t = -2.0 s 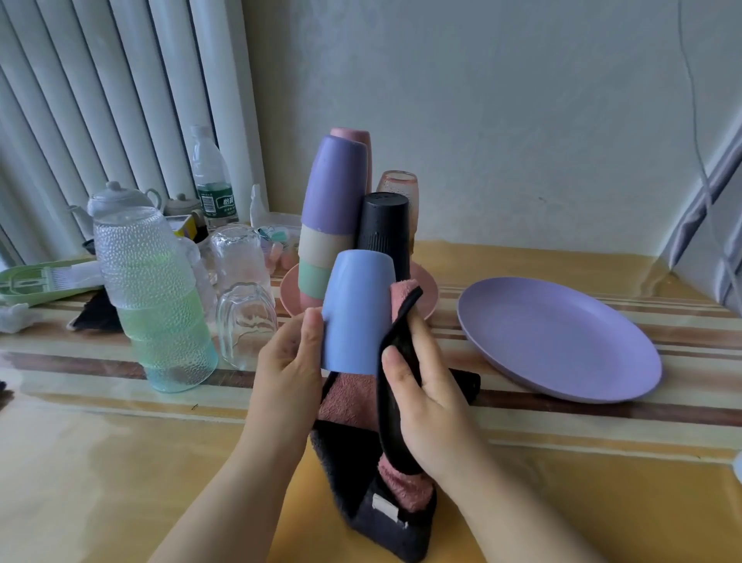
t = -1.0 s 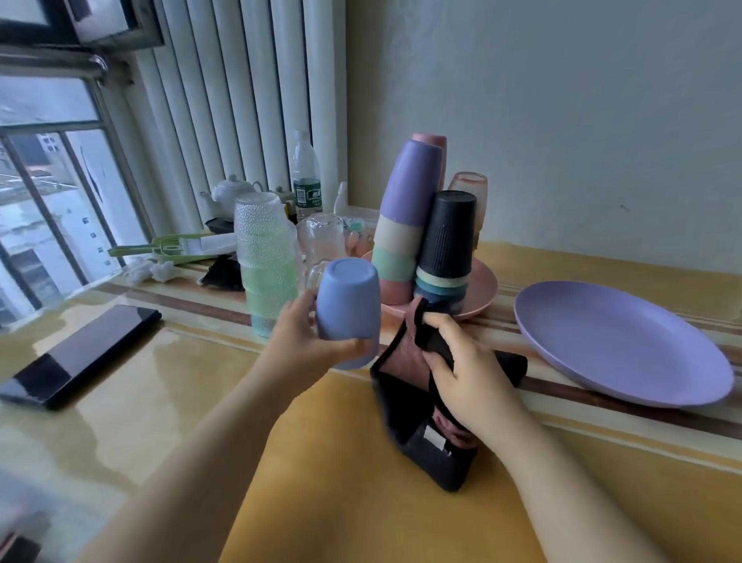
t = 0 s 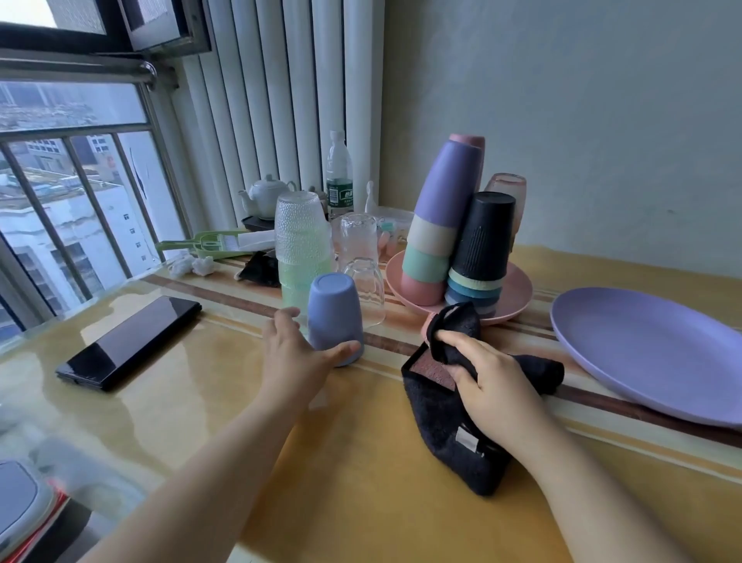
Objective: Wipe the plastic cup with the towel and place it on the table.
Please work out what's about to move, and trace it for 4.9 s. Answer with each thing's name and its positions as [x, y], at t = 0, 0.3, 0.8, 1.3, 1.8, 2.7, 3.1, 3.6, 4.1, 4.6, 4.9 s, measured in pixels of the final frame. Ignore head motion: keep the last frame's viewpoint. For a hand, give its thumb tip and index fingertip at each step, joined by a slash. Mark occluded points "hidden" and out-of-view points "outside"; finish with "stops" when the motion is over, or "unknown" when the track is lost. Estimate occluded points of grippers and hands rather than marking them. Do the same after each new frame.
pink and black towel: [452, 400] [458, 394] [459, 394] [459, 394] [458, 391] [464, 390] [493, 406] [485, 399] [462, 397] [492, 410] [482, 393]
purple plastic cup: [449, 185] [449, 185] [452, 182] [448, 178] [450, 179] [479, 191] [508, 290] [492, 274] [462, 281] [502, 318] [483, 291]
left hand: [353, 344]/[300, 310] [415, 295]/[407, 282] [459, 223]/[412, 189] [461, 220]/[428, 197] [458, 220]/[428, 200] [493, 248]/[445, 204] [516, 348]/[514, 299] [475, 322]/[471, 284] [474, 290]/[461, 280] [502, 310]/[501, 303] [461, 276]/[446, 295]
right hand: [450, 363]/[429, 328] [493, 336]/[484, 297] [491, 345]/[475, 308] [488, 347]/[472, 311] [488, 348]/[472, 311] [498, 328]/[491, 294] [522, 298]/[537, 258] [526, 300]/[508, 277] [478, 315]/[490, 277] [540, 297]/[524, 273] [519, 309]/[525, 269]

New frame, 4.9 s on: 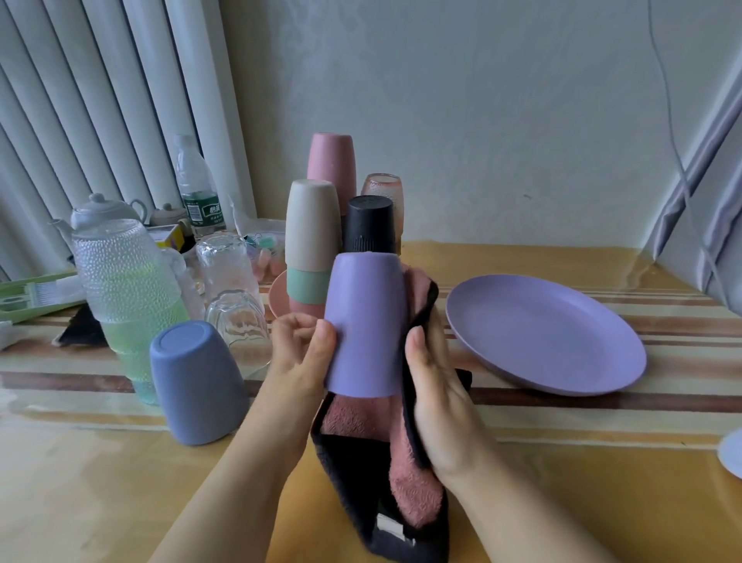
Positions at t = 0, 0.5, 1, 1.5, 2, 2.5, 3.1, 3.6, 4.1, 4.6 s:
pink and black towel: [385, 447] [391, 457] [418, 454] [390, 444] [410, 460] [388, 446] [400, 462] [402, 458] [381, 463] [393, 461]
purple plastic cup: [365, 324] [365, 328] [406, 351] [374, 319] [402, 358] [374, 325] [382, 362] [387, 356] [344, 326] [360, 342]
left hand: [340, 306]/[332, 324] [393, 353]/[365, 309] [395, 364]/[405, 334] [338, 328]/[348, 317] [416, 374]/[404, 339] [342, 314]/[364, 314] [404, 377]/[392, 346] [371, 345]/[383, 337] [353, 336]/[357, 318] [393, 390]/[374, 322]
right hand: [410, 333]/[409, 285] [391, 335]/[396, 290] [461, 301]/[419, 288] [412, 329]/[421, 290] [446, 305]/[443, 277] [419, 324]/[408, 290] [413, 322]/[404, 285] [428, 317]/[409, 286] [361, 354]/[369, 295] [410, 334]/[390, 297]

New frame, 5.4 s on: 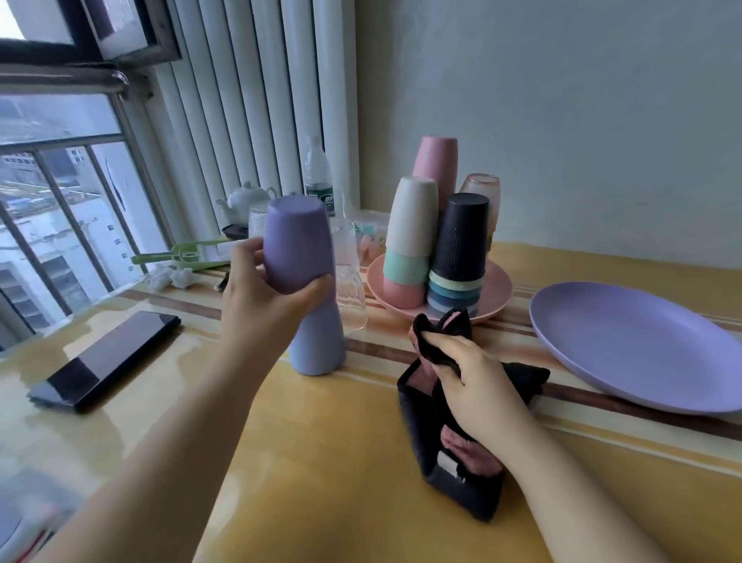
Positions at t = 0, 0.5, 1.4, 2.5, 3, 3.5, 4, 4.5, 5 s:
pink and black towel: [441, 418] [441, 421] [448, 408] [447, 396] [446, 400] [462, 412] [470, 423] [459, 405] [469, 415]
purple plastic cup: [298, 246] [307, 292] stops
off-white plastic cup: [413, 217] [413, 217] [414, 211] [411, 185] [395, 155] [452, 293] [480, 325] [460, 292] [471, 307]
left hand: [333, 281]/[282, 245] [333, 315]/[295, 290] [426, 243]/[380, 217] [436, 210]/[397, 189] [423, 192]/[374, 164] [470, 322]/[456, 292] [482, 352]/[481, 313] [440, 301]/[432, 290] [477, 334]/[476, 308]
right hand: [437, 361]/[414, 324] [439, 362]/[414, 325] [458, 344]/[450, 308] [455, 353]/[442, 314] [454, 350]/[445, 312] [478, 312]/[476, 284] [528, 294]/[514, 278] [495, 309]/[512, 284] [510, 305]/[533, 269]

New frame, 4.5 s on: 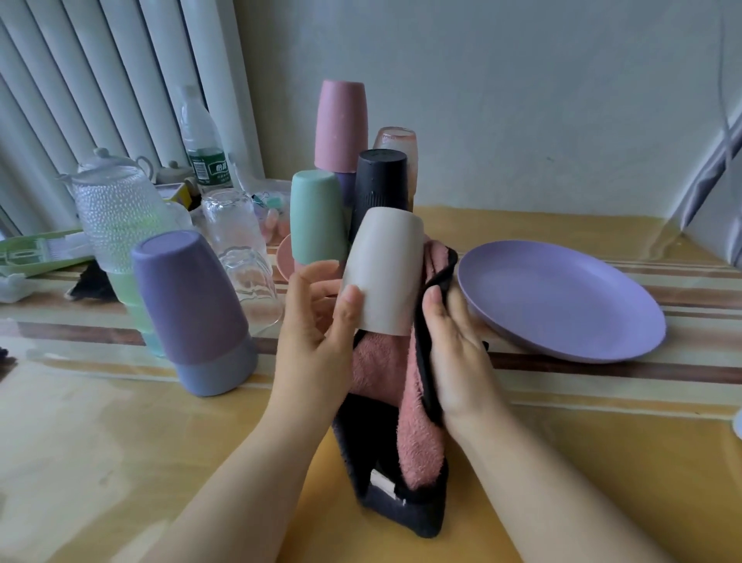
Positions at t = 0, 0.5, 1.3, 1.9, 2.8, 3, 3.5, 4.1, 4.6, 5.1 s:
pink and black towel: [397, 406] [409, 415] [401, 411] [420, 418] [383, 429] [401, 421] [410, 430] [408, 425] [400, 423] [397, 424]
off-white plastic cup: [384, 270] [399, 287] [380, 284] [409, 311] [357, 282] [380, 298] [385, 315] [393, 306] [378, 300] [378, 293]
left hand: [361, 283]/[350, 271] [409, 319]/[404, 286] [369, 294]/[367, 285] [375, 303]/[418, 310] [359, 278]/[347, 279] [368, 282]/[379, 294] [348, 285]/[404, 298] [408, 322]/[394, 297] [342, 278]/[395, 286] [399, 314]/[383, 296]
right hand: [426, 284]/[443, 253] [442, 278]/[464, 233] [412, 287]/[430, 247] [456, 268]/[415, 267] [386, 303]/[397, 259] [407, 286]/[419, 233] [429, 274]/[404, 259] [439, 282]/[445, 237] [420, 283]/[386, 282] [410, 291]/[419, 240]

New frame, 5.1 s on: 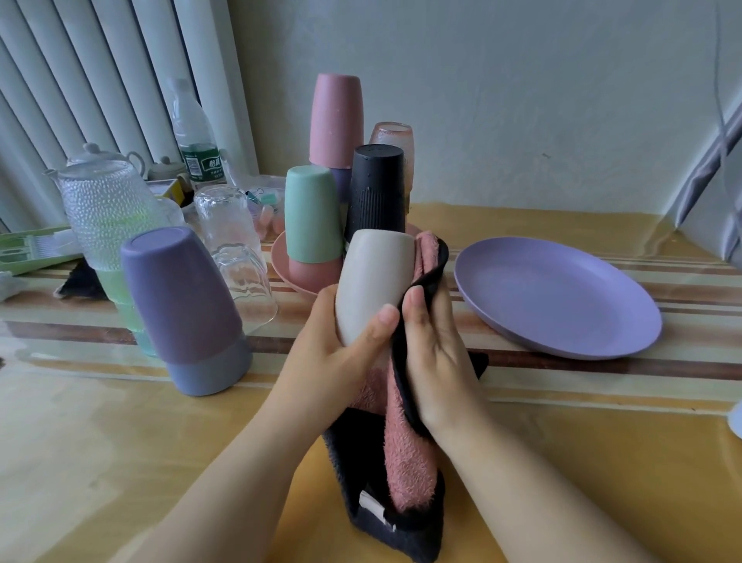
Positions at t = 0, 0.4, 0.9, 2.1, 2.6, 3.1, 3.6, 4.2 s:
pink and black towel: [394, 424] [411, 431] [388, 423] [375, 439] [383, 412] stops
off-white plastic cup: [374, 290] [405, 328] [348, 279] [163, 237] [162, 248] stops
mint green plastic cup: [313, 214] [313, 214] [313, 214] [313, 214] [313, 214] [311, 203] [301, 193] [310, 187]
left hand: [396, 312]/[379, 293] [396, 321]/[411, 321] [391, 320]/[342, 272] [207, 272]/[115, 239] [320, 254]/[285, 230] [338, 243]/[290, 220] [329, 226]/[284, 208] [338, 223]/[289, 200]
right hand: [408, 288]/[416, 236] [447, 260]/[409, 269] [390, 320]/[372, 269] [374, 355]/[324, 327] [415, 326]/[386, 282] [411, 334]/[377, 286] stops

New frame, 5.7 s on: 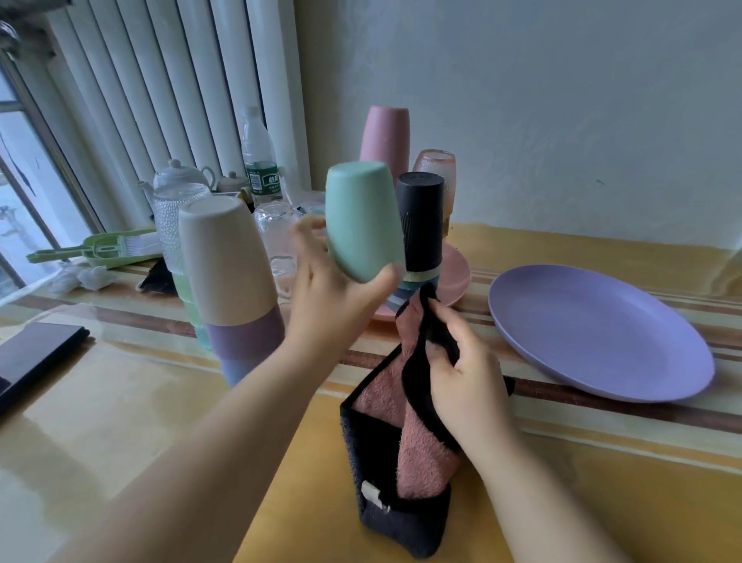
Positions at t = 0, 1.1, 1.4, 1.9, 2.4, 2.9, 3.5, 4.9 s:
pink and black towel: [402, 427] [412, 419] [412, 420] [438, 430] [421, 419] [422, 429] [420, 426] [433, 430]
mint green plastic cup: [364, 221] [399, 278] [403, 277] [445, 319] [427, 292] [413, 307] [415, 310] [429, 328]
left hand: [396, 266]/[336, 230] [390, 315]/[385, 291] [394, 296]/[386, 271] [442, 349]/[449, 316] [382, 294]/[381, 295] [428, 332]/[434, 326] [400, 300]/[425, 316] [407, 329]/[429, 321]
right hand: [430, 341]/[417, 291] [444, 316]/[447, 270] [419, 309]/[438, 268] [499, 285]/[502, 253] [470, 308]/[474, 270] [440, 303]/[450, 257] [457, 304]/[443, 278] [477, 312]/[464, 281]

